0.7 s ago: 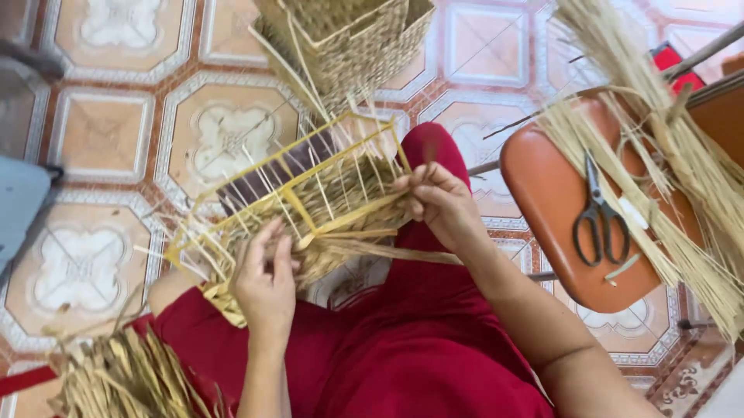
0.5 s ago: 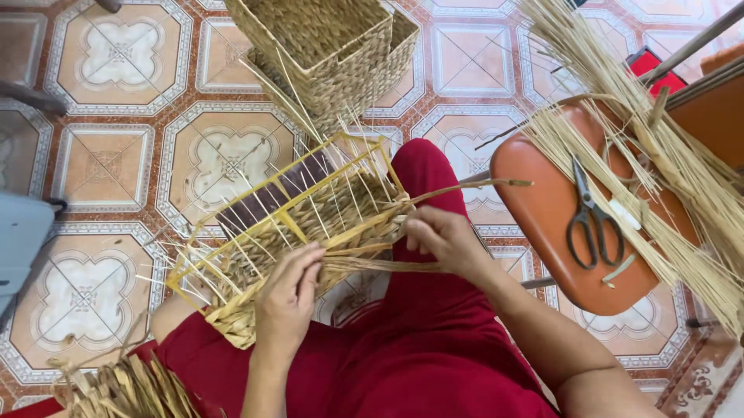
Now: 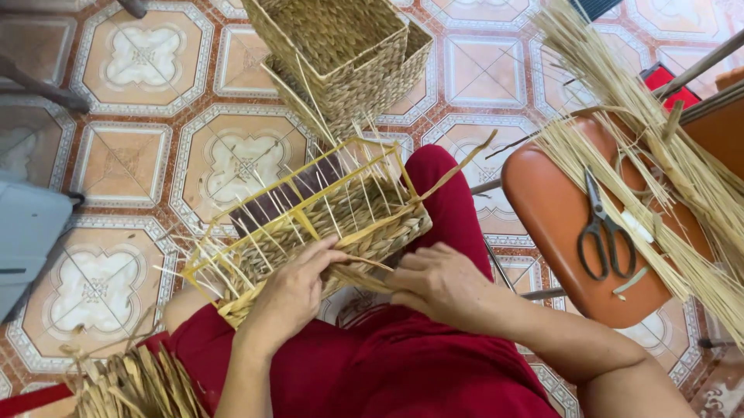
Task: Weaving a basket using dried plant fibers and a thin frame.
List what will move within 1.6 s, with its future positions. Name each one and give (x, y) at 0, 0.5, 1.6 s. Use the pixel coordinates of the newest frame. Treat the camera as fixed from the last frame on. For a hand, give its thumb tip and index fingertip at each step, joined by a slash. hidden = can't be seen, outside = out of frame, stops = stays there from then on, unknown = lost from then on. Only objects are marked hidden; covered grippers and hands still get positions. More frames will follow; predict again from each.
dried plant fiber strand: (370, 276) (399, 200) (381, 226)
left hand: (317, 274)/(339, 253) (348, 245)/(342, 239) (352, 241)/(351, 231)
right hand: (395, 297)/(396, 281) (365, 271)/(354, 262) (404, 221)/(406, 205)

